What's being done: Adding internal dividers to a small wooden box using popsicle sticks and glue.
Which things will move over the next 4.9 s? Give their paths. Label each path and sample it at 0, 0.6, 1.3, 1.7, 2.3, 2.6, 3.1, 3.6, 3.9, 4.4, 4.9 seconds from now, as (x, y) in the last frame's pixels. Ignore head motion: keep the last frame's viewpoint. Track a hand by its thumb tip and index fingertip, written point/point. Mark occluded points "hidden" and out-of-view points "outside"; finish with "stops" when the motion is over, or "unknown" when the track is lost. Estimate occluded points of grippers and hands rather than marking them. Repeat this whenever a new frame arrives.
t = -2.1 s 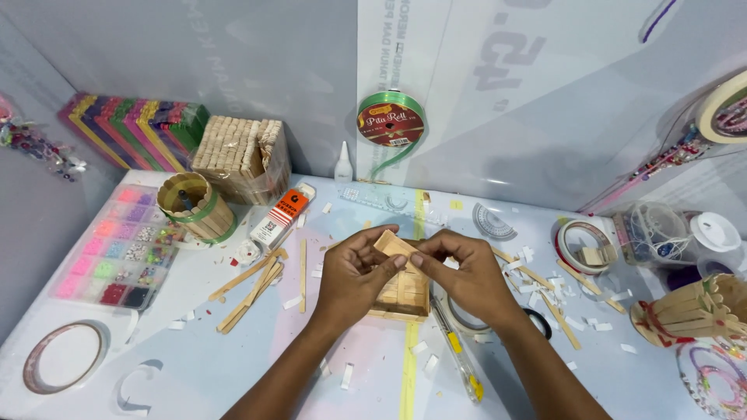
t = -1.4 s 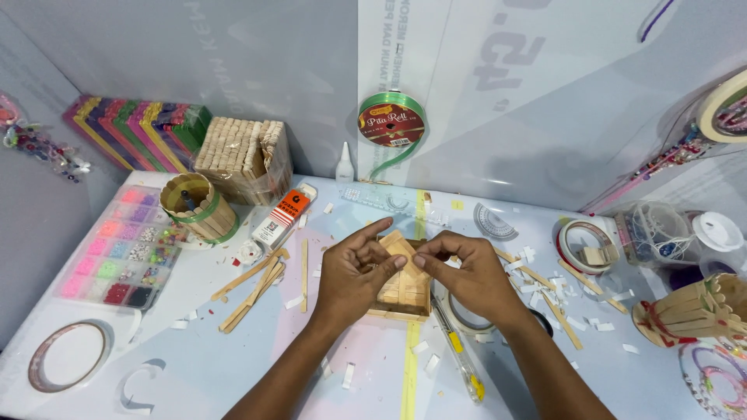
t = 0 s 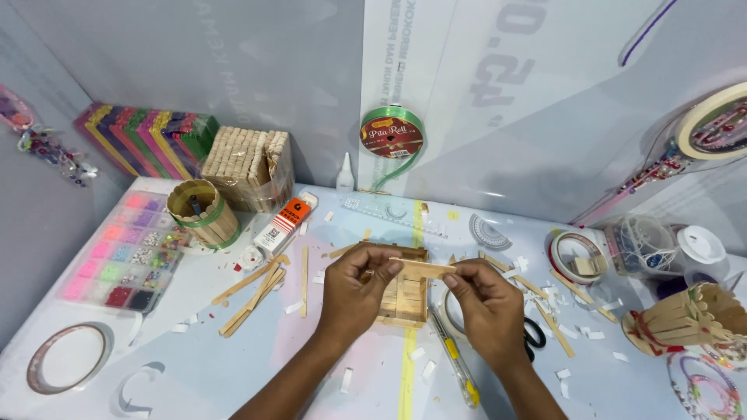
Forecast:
small popsicle-stick panel: (424, 270) (428, 278) (432, 278) (430, 280) (426, 279) (425, 277) (429, 277) (425, 276) (417, 279) (400, 282) (400, 285)
yellow utility knife: (455, 356) (455, 356) (455, 356) (455, 356) (455, 356) (455, 356) (455, 356) (455, 356) (455, 356) (455, 356) (443, 329)
left hand: (399, 263)/(401, 256) (408, 271)/(411, 262) (408, 276)/(403, 260) (394, 267)/(404, 270) (399, 267)/(399, 277) (398, 265)/(399, 275) (397, 267)/(401, 261) (404, 271)/(403, 270) (397, 261)/(398, 242) (385, 260)/(393, 256) (386, 265)/(391, 262)
right hand: (449, 278)/(447, 274) (457, 282)/(458, 278) (460, 286)/(462, 277) (457, 286)/(457, 276) (455, 289)/(453, 273) (451, 291)/(450, 277) (456, 289)/(458, 275) (454, 289)/(456, 278) (433, 305)/(441, 300) (447, 329)/(460, 336) (449, 334)/(454, 315)

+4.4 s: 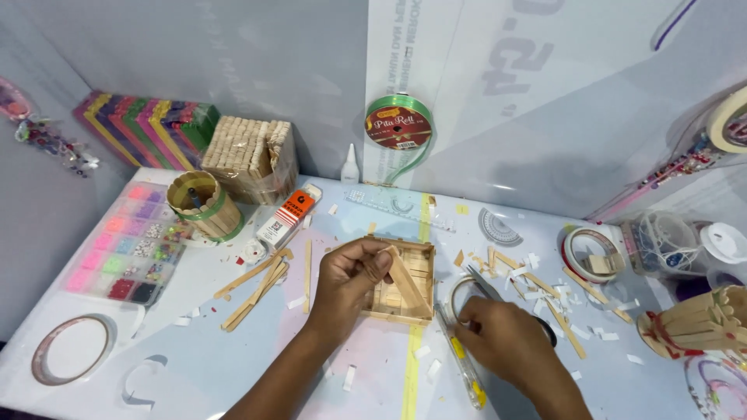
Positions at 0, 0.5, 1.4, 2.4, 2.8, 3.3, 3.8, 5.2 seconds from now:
small popsicle-stick panel: (405, 281) (405, 285) (405, 298) (417, 326) (417, 327) (416, 327) (415, 328) (426, 332)
yellow utility knife: (461, 356) (449, 329) (485, 289) (478, 306) stops
left hand: (389, 258)/(398, 254) (390, 264)/(396, 261) (398, 269)/(405, 268) (421, 289)/(439, 289) (420, 298)/(436, 292) (421, 296)/(441, 290) (420, 295)/(433, 300) (429, 305)/(447, 292)
right hand: (453, 329)/(467, 335) (456, 332)/(461, 314) (474, 290)/(463, 258) (442, 314)/(439, 282) (439, 312)/(434, 285) (441, 306)/(437, 283) (440, 308)/(437, 285) (445, 310)/(444, 279)

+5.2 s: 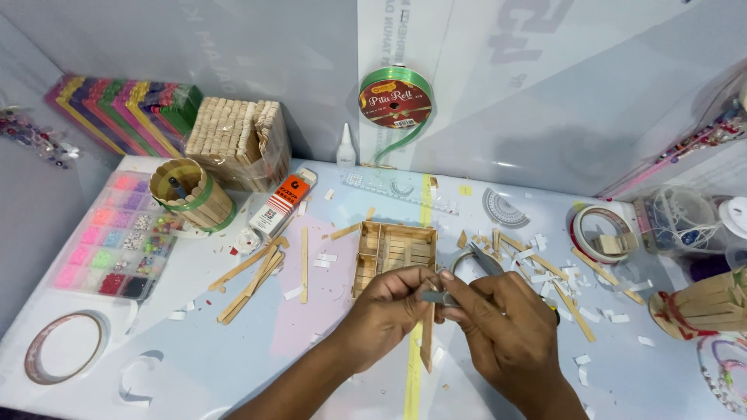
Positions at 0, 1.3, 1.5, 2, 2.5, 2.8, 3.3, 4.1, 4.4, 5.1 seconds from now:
left hand: (431, 299)/(450, 284) (424, 291)/(439, 291) (435, 300)/(453, 291) (425, 288)/(442, 288) (435, 301)/(446, 295) (423, 284)/(432, 288) (424, 290)/(433, 297) (430, 296)/(433, 302) stops
right hand: (449, 305)/(447, 272) (443, 302)/(440, 279) (449, 300)/(448, 272) (451, 311)/(446, 279) (447, 308)/(445, 281) (460, 307)/(462, 277) (446, 314)/(455, 293) stops

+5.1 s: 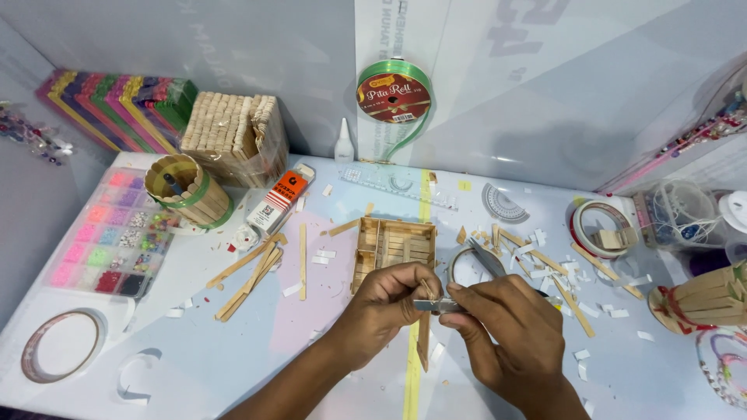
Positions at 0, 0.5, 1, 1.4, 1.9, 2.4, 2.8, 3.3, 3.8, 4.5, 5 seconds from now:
small popsicle-stick panel: (424, 328) (424, 328) (423, 331) (425, 330) (423, 329) (426, 328) (428, 315) (424, 310) (429, 320) (422, 324) (420, 324)
yellow utility knife: (484, 308) (485, 309) (487, 308) (484, 308) (485, 307) (515, 300) (493, 287) (490, 292) (483, 287) (479, 292) (478, 292)
left hand: (430, 294)/(433, 301) (433, 296)/(434, 302) (430, 300)/(434, 305) (433, 305)/(435, 307) (432, 300)/(435, 302) (432, 290)/(438, 301) (433, 284)/(430, 291) (424, 279)/(430, 276) (428, 287)/(435, 287) (427, 290)/(430, 295) (425, 290)/(429, 294)
right hand: (445, 312)/(456, 290) (444, 314)/(455, 292) (448, 313)/(459, 296) (444, 314)/(453, 290) (445, 314)/(454, 290) (487, 292)/(490, 268) (479, 280)/(458, 276) (462, 291)/(451, 266) (458, 296)/(447, 276) (455, 295)/(441, 278) (452, 295)/(438, 277)

